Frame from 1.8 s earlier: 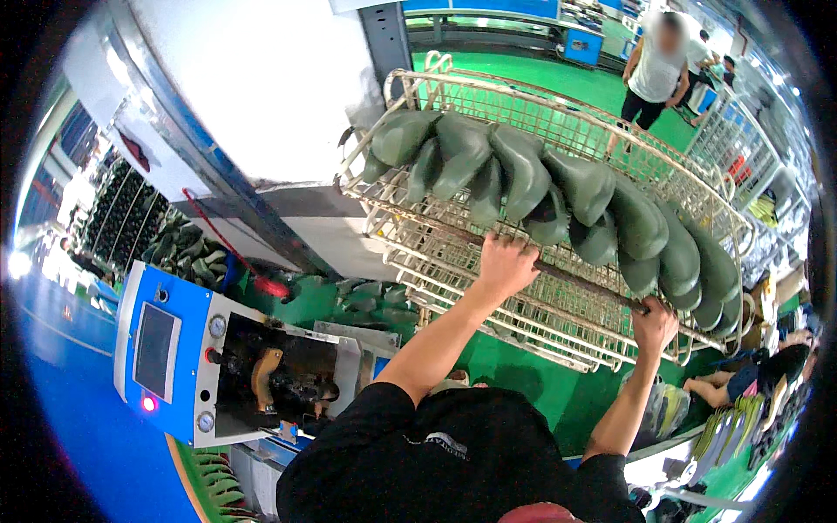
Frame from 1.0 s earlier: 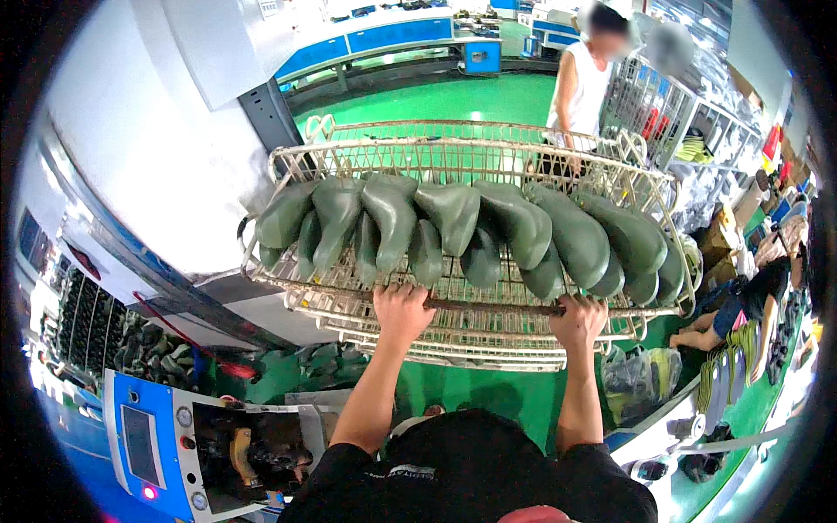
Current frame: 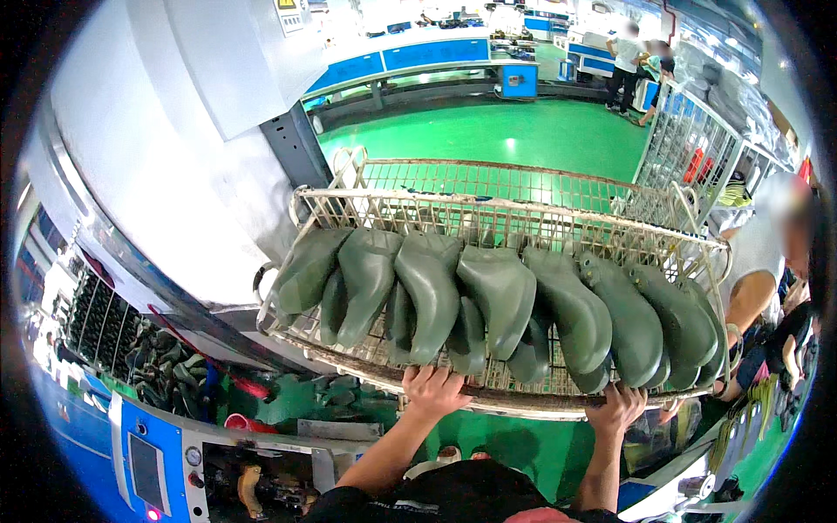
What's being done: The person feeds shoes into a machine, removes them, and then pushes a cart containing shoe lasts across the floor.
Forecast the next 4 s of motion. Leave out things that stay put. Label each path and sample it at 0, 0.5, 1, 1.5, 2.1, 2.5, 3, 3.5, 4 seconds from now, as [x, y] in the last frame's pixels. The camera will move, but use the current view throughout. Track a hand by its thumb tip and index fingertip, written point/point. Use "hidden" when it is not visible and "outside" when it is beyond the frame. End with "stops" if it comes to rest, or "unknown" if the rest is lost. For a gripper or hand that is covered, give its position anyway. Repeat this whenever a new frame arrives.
left hand: [464, 382]/[455, 379] [463, 381]/[454, 378] [467, 376]/[455, 380] [480, 385]/[456, 375] [461, 379]/[452, 375] [455, 380]/[449, 376] [448, 376]/[444, 375] [458, 376]/[453, 367] [458, 384]/[449, 359]
right hand: [600, 398]/[607, 391] [598, 395]/[603, 384] [598, 400]/[605, 390] [598, 402]/[605, 391] [597, 395]/[598, 383] [597, 392]/[595, 384] [592, 386]/[591, 376] [595, 386]/[592, 372] [594, 386]/[597, 370]

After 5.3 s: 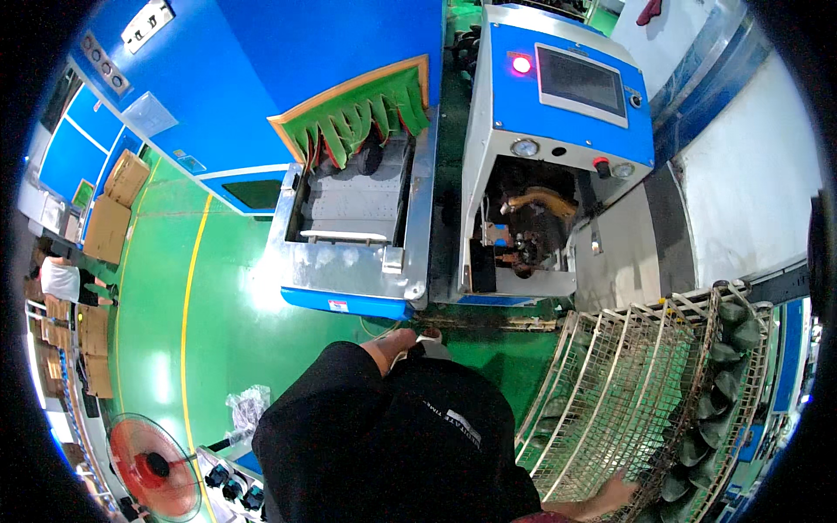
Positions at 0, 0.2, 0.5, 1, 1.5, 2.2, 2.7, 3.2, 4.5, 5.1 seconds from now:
black and grey sneaker: [370, 157] [370, 157] [370, 157] [370, 157] [367, 145] [349, 194] [355, 248] [380, 255] [380, 276] [509, 267]
green shoe last: hidden hidden hidden hidden hidden hidden [331, 240] [350, 242] [348, 251] [389, 227]
left hand: [402, 351]/[397, 351] [402, 322]/[399, 321] [383, 303]/[385, 314] [366, 208]/[353, 199] [362, 178]/[344, 172] [330, 226]/[331, 224] [352, 303]/[328, 283] [384, 303]/[359, 288] [368, 270]/[355, 264] [399, 282]/[402, 259]
right hand: [626, 458]/[639, 474] [574, 368]/[587, 354] [532, 208]/[543, 187] [483, 139]/[503, 120] [476, 147]/[499, 121] [475, 137]/[490, 116] [474, 135]/[490, 110] [468, 135]/[486, 109] [486, 231]/[495, 210] [474, 287]/[472, 242]

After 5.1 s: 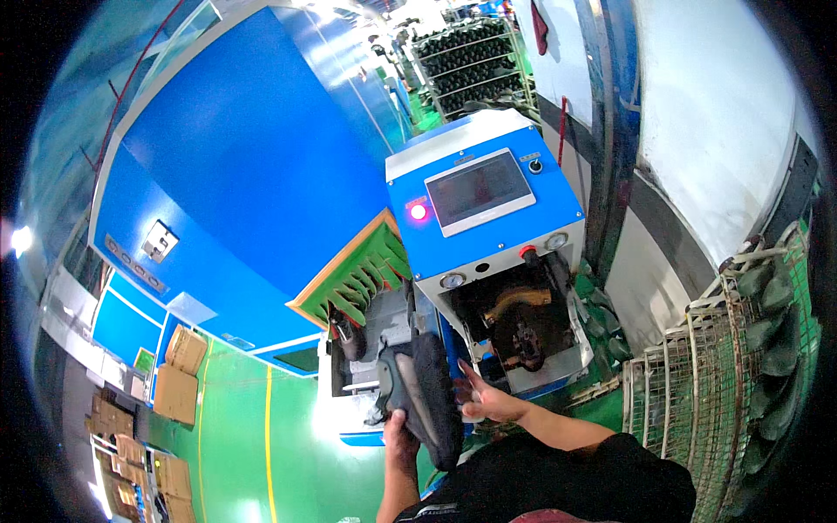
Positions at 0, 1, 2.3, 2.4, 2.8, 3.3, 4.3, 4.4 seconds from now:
black and grey sneaker: [426, 396] [516, 395] [529, 399] [532, 399] [535, 395] [528, 400] [568, 403] [571, 402]
green shoe last: [387, 373] [486, 358] [492, 355] [497, 353] [502, 356] [496, 365] [534, 368] [535, 368]
left hand: [400, 412]/[410, 392] [477, 406]/[465, 382] [483, 404]/[480, 394] [484, 403]/[481, 393] [491, 402]/[489, 395] [489, 409]/[486, 413] [517, 436]/[524, 424] [520, 437]/[527, 423]
right hand: [465, 402]/[464, 363] [538, 382]/[538, 354] [552, 388]/[560, 360] [556, 388]/[565, 360] [556, 389]/[572, 354] [553, 390]/[548, 366] [596, 388]/[573, 384] [594, 385]/[574, 379]

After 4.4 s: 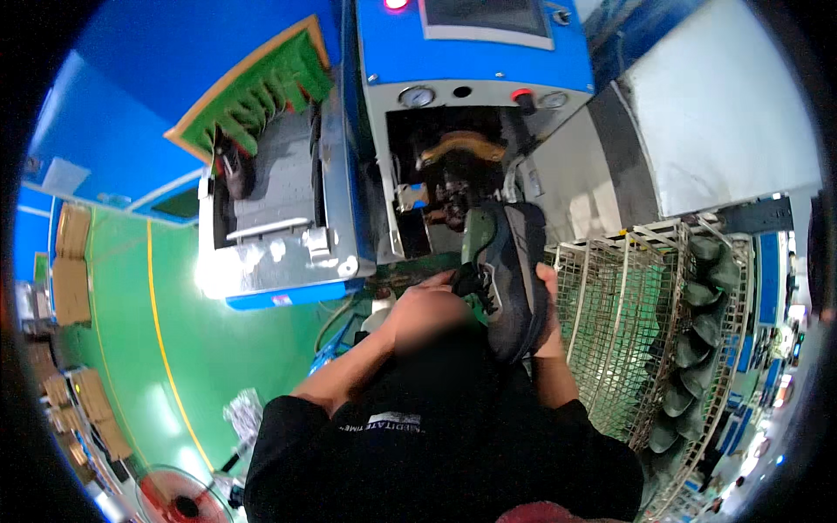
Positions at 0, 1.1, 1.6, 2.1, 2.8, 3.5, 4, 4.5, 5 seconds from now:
black and grey sneaker: [514, 281] [484, 217] [471, 199] [479, 196] [460, 313] [386, 269] [409, 267] [402, 277] [423, 274]
green shoe last: [479, 233] hidden hidden hidden [463, 211] [558, 214] [744, 243] [738, 256] [736, 244]
left hand: [455, 314]/[462, 298] [447, 248]/[457, 251] [393, 270]/[399, 281] [410, 266]/[412, 278] [441, 266]/[459, 296] [354, 245]/[370, 256] [380, 250]/[387, 255] [379, 258]/[384, 265] [410, 252]/[408, 253]
right hand: [540, 268]/[515, 255] [462, 210]/[495, 164] [453, 192]/[485, 149] [460, 221]/[493, 176] [475, 347]/[486, 298] [542, 280]/[574, 247] [727, 214]/[746, 231] [743, 230]/[756, 246] [743, 231]/[755, 242]

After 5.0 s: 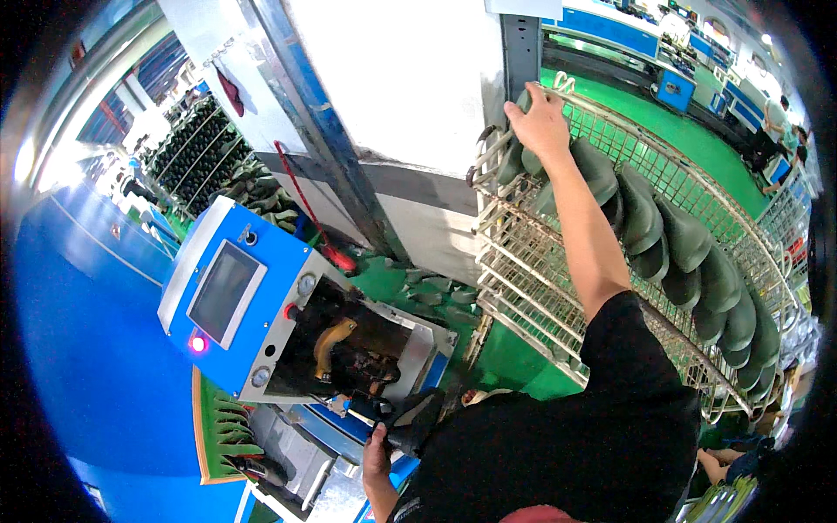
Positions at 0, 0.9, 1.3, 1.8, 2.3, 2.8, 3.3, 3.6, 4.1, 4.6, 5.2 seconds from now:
black and grey sneaker: [412, 422] [323, 517] [316, 515] [330, 520] stops
black and grey sneaker: [263, 469] [263, 469] [263, 469] [259, 461] [285, 448] [284, 474] [338, 419] [383, 402] [384, 395] [367, 403] [374, 410]
green shoe last: hidden hidden hidden hidden hidden [259, 485] [299, 419] [334, 384] [339, 378] [329, 387] [333, 389]
left hand: [379, 427]/[386, 424] outside [331, 517]/[320, 520] [269, 454]/[257, 468] [279, 456]/[275, 462] [292, 489]/[285, 479] [311, 469]/[322, 447] [278, 484]/[281, 473] [363, 428]/[357, 423] [359, 429]/[353, 425] [357, 426]/[356, 430]
right hand: [513, 106]/[535, 87] [333, 359]/[326, 353] [256, 383]/[240, 358] [270, 392]/[251, 360] [266, 400]/[251, 370] [289, 435]/[261, 400] [344, 416]/[325, 375] [382, 389]/[365, 376] [383, 385]/[374, 343] [368, 392]/[365, 345] [373, 398]/[370, 347]

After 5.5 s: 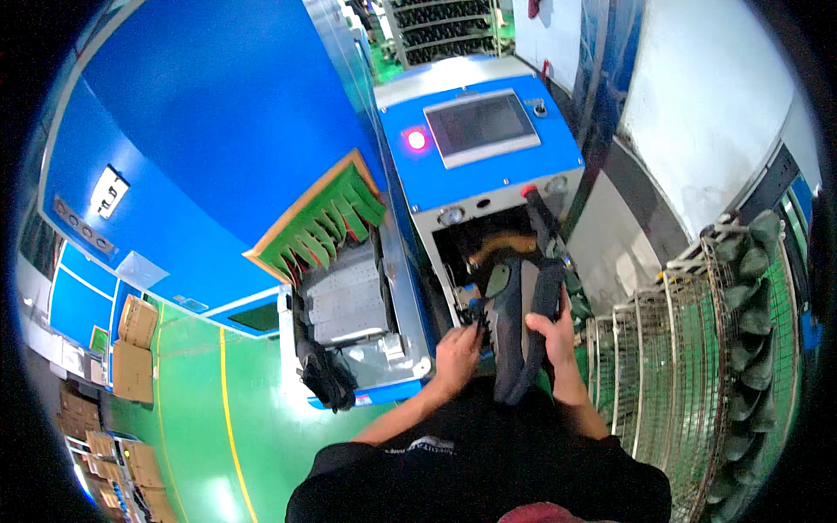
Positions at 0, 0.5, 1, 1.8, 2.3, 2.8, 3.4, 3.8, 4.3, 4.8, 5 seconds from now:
black and grey sneaker: [523, 327] [543, 332] [536, 333] [532, 335] [552, 347] [553, 307] [536, 299] [529, 290] [523, 286] [524, 289] [520, 295]
green shoe last: [498, 280] [516, 279] [500, 293] [503, 290] [520, 301] [517, 281] hidden hidden hidden hidden hidden
left hand: [478, 333]/[476, 324] [499, 339]/[503, 331] [485, 365]/[486, 357] [503, 363]/[501, 361] [503, 320]/[502, 322] [524, 338]/[528, 338] [514, 327]/[518, 319] [485, 335]/[495, 340] [470, 351]/[475, 360] [491, 312]/[489, 306] [532, 261]/[526, 245]
right hand: [531, 314]/[550, 277] [555, 318]/[559, 293] [549, 329]/[549, 299] [550, 321]/[536, 312] [564, 327]/[552, 324] [551, 293]/[564, 254] [516, 293]/[523, 246] [513, 280]/[520, 237] [510, 285]/[521, 243] [512, 294]/[547, 259] [501, 296]/[543, 265]

